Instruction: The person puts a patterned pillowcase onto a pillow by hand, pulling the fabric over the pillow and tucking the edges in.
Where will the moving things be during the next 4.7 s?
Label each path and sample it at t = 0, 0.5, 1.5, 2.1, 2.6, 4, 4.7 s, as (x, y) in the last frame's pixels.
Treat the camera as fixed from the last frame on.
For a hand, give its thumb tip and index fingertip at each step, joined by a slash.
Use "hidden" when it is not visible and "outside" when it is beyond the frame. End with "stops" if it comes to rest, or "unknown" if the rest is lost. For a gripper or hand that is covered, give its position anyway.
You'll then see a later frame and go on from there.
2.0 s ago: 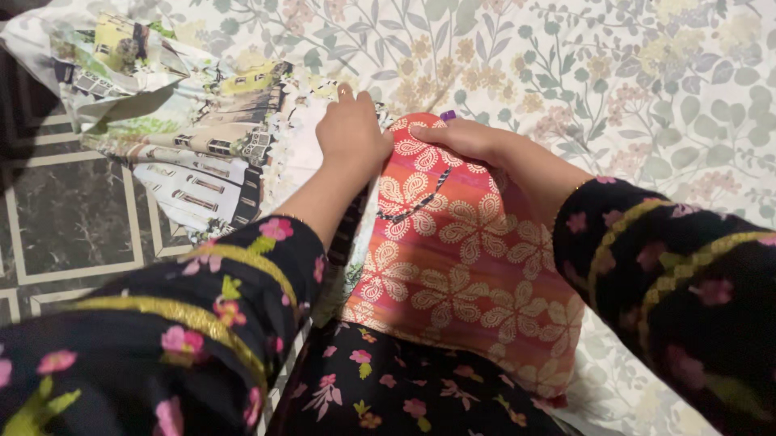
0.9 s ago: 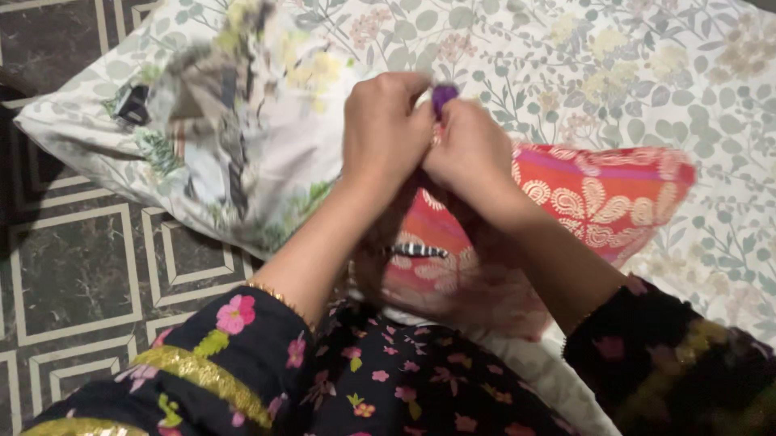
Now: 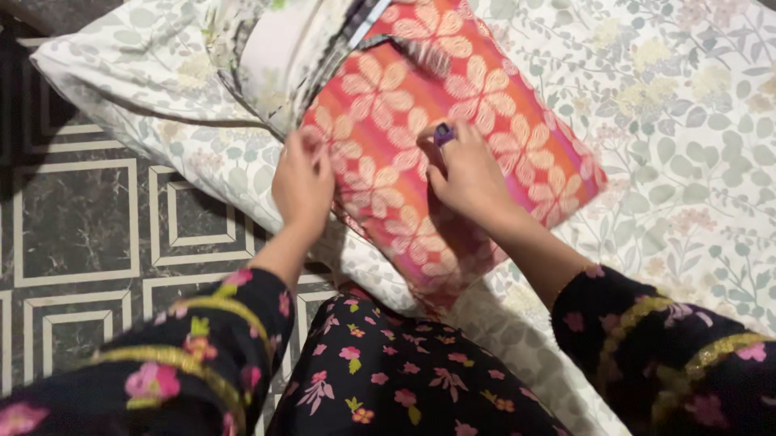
red and orange paisley pillow: (443, 139) (428, 146) (445, 152) (446, 168) (432, 157) (435, 152) (447, 144)
white and green printed pillowcase: (289, 51) (274, 28) outside (283, 14) (278, 25) outside outside
left hand: (326, 149)/(317, 141) (316, 74)/(309, 51) (383, 15)/outside (433, 15)/(435, 11) (411, 18)/outside (437, 51)/(433, 51) (428, 6)/(426, 2)
right hand: (432, 166)/(429, 142) (404, 154)/(409, 85) (384, 192)/(399, 113) (483, 96)/(512, 91) (444, 105)/(454, 84) (426, 133)/(452, 66) (447, 148)/(474, 121)

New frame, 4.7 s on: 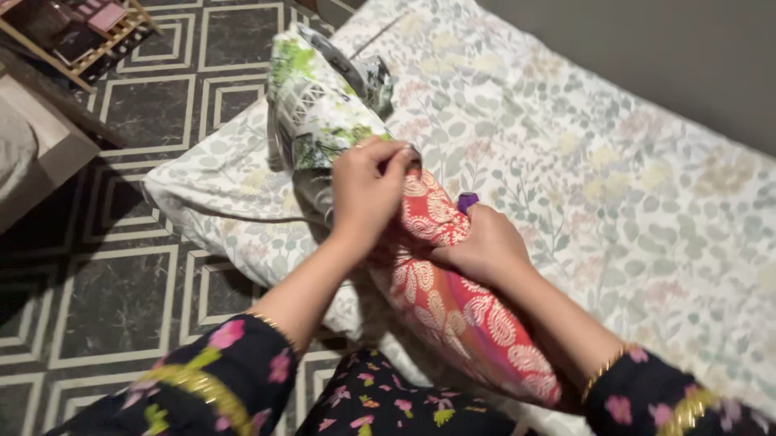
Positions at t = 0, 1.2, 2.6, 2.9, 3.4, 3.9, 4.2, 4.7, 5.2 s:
red and orange paisley pillow: (430, 254) (607, 425) outside outside outside outside outside outside hidden
white and green printed pillowcase: (325, 109) (426, 279) (679, 386) (708, 421) outside hidden hidden hidden hidden
left hand: (406, 156)/(405, 152) (481, 363)/(563, 330) outside/(746, 420) outside outside unknown
right hand: (429, 259)/(454, 234) outside/(633, 409) outside outside outside unknown

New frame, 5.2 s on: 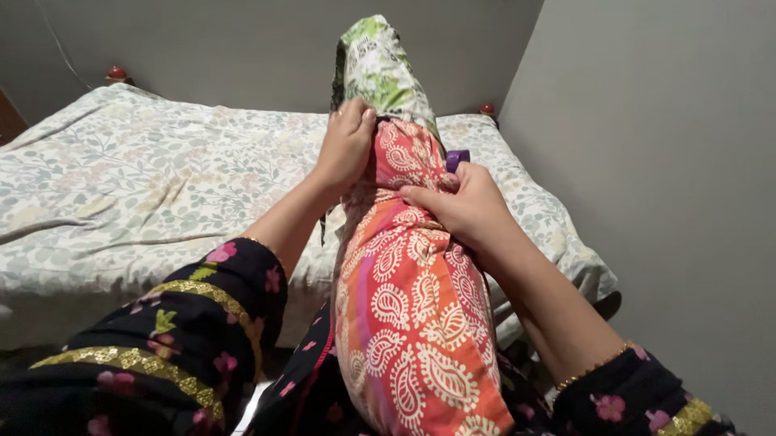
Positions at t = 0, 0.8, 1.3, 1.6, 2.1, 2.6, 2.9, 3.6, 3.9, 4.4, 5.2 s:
red and orange paisley pillow: (412, 248) (411, 253) (412, 257) (410, 257) (392, 263) (407, 281) (389, 275) (354, 299) (357, 288) (381, 200) (459, 276)
white and green printed pillowcase: (381, 75) (340, 78) (336, 76) (351, 75) (418, 53) (361, 80) (343, 90) (266, 115) (237, 107) outside (338, 190)
left hand: (372, 110)/(369, 115) (388, 145)/(390, 139) (400, 145)/(391, 138) (381, 139)/(373, 128) (412, 142)/(420, 115) (415, 199)/(416, 185) (354, 199)/(340, 192) (321, 193)/(332, 174) (327, 182)/(339, 160) (302, 30)/(298, 0) (410, 223)/(391, 217)
right hand: (404, 192)/(406, 192) (437, 154)/(426, 131) (439, 136)/(440, 125) (461, 156)/(454, 155) (468, 175)/(462, 178) (450, 175)/(448, 173) (415, 157)/(403, 167) (334, 202)/(341, 188) (354, 168)/(360, 159) (438, 24)/(437, 29) (428, 194)/(432, 192)

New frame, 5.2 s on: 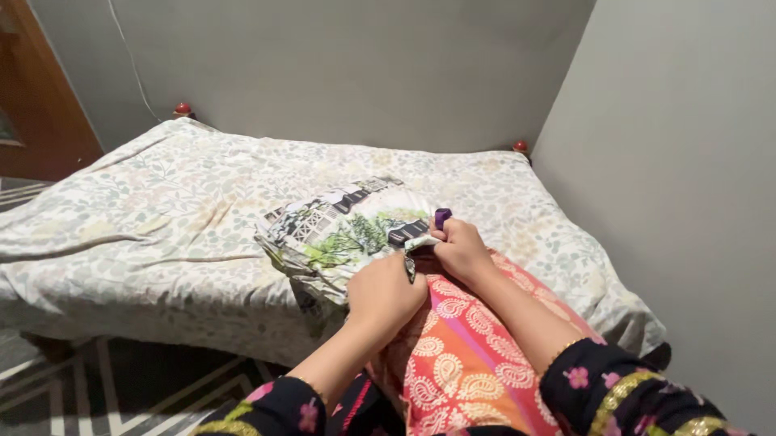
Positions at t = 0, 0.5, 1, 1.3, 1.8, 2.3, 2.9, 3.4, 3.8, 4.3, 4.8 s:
red and orange paisley pillow: (467, 333) (444, 334) (449, 317) (462, 319) (467, 314) (501, 333) (494, 296) (473, 280) (463, 248) (473, 240) (473, 244)
white and green printed pillowcase: (349, 236) (320, 239) (305, 205) (329, 198) (386, 194) (459, 213) (461, 142) (427, 126) (419, 58) (365, 74) (392, 58)
left hand: (417, 275)/(399, 266) (406, 231)/(406, 245) (412, 197)/(417, 215) (435, 199)/(441, 211) (387, 214)/(393, 219) (463, 247)/(452, 231) (509, 169)/(492, 157) (460, 157)/(459, 144) (432, 83)/(424, 86) (442, 48)/(428, 47) (434, 64)/(428, 58)
right hand: (440, 244)/(444, 243) (426, 226)/(433, 228) (439, 224)/(423, 197) (456, 195)/(448, 183) (498, 213)/(489, 206) (550, 242)/(543, 234) (518, 167)/(514, 161) (529, 202)/(528, 203) (570, 301)/(569, 302) (615, 361)/(614, 365) (610, 361)/(609, 364)

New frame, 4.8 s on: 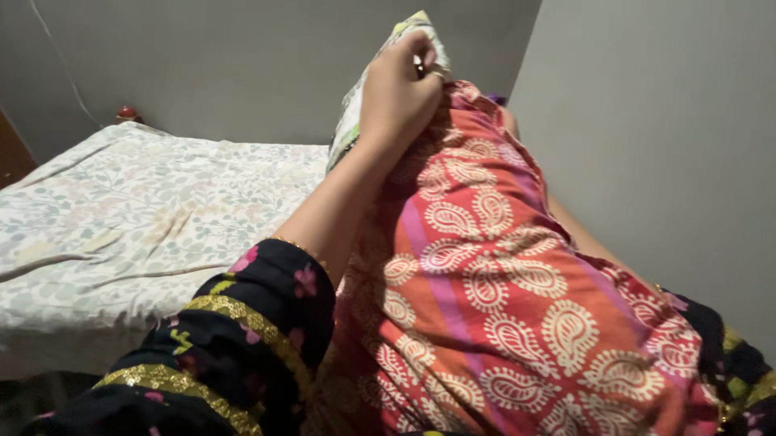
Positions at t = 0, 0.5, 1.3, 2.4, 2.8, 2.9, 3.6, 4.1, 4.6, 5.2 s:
red and orange paisley pillow: (485, 260) (470, 253) (496, 284) (479, 353) (442, 362) (437, 363) (401, 350) (369, 311) (449, 323) (481, 323)
white and green printed pillowcase: (382, 67) (410, 70) (423, 85) (447, 210) (394, 171) (406, 179) (381, 193) (331, 107) (468, 176) (529, 207)
left hand: (430, 70)/(422, 64) (406, 74)/(400, 63) (440, 132)/(439, 115) (398, 231)/(407, 231) (435, 237)/(428, 227) (422, 246)/(415, 234) (315, 217)/(330, 217) (443, 113)/(449, 97) (504, 212)/(499, 207) (493, 217)/(488, 206)
right hand: (638, 369)/(636, 372) (475, 134)/(473, 140) (486, 134)/(489, 125) (556, 262)/(555, 250) (484, 239)/(459, 209) (481, 246)/(452, 222) (457, 261)/(441, 239) (427, 218)/(421, 206) (492, 220)/(517, 205) (537, 246)/(539, 239)

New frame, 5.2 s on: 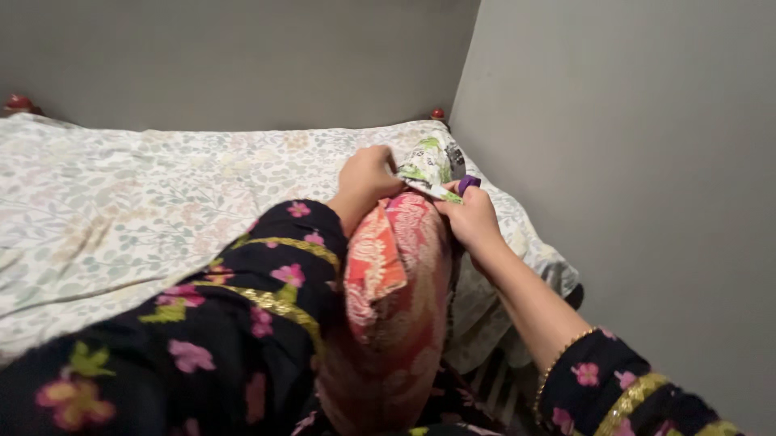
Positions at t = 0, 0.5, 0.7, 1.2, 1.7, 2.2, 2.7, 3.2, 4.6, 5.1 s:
red and orange paisley pillow: (394, 285) (430, 282) (456, 291) (441, 284) (434, 305) (401, 296) (357, 351) (343, 359) (296, 268) (331, 290)
white and green printed pillowcase: (427, 166) (417, 178) (373, 176) (355, 161) (394, 183) (301, 144) (267, 251) (258, 268) (231, 78) (269, 145)
left hand: (396, 179)/(390, 170) (356, 221)/(356, 213) (374, 207)/(365, 199) (384, 199)/(375, 190) (325, 252)/(316, 249) (341, 161)/(345, 144) (284, 288)/(282, 272) (264, 290)/(250, 278) (241, 91)/(239, 65) (320, 195)/(318, 175)
right hand: (437, 203)/(438, 196) (463, 213)/(470, 197) (463, 198)/(457, 176) (413, 192)/(400, 178) (417, 200)/(414, 203) (434, 216)/(434, 214) (358, 281)/(347, 283) (296, 289)/(307, 262) (351, 164)/(343, 161) (358, 199)/(361, 182)

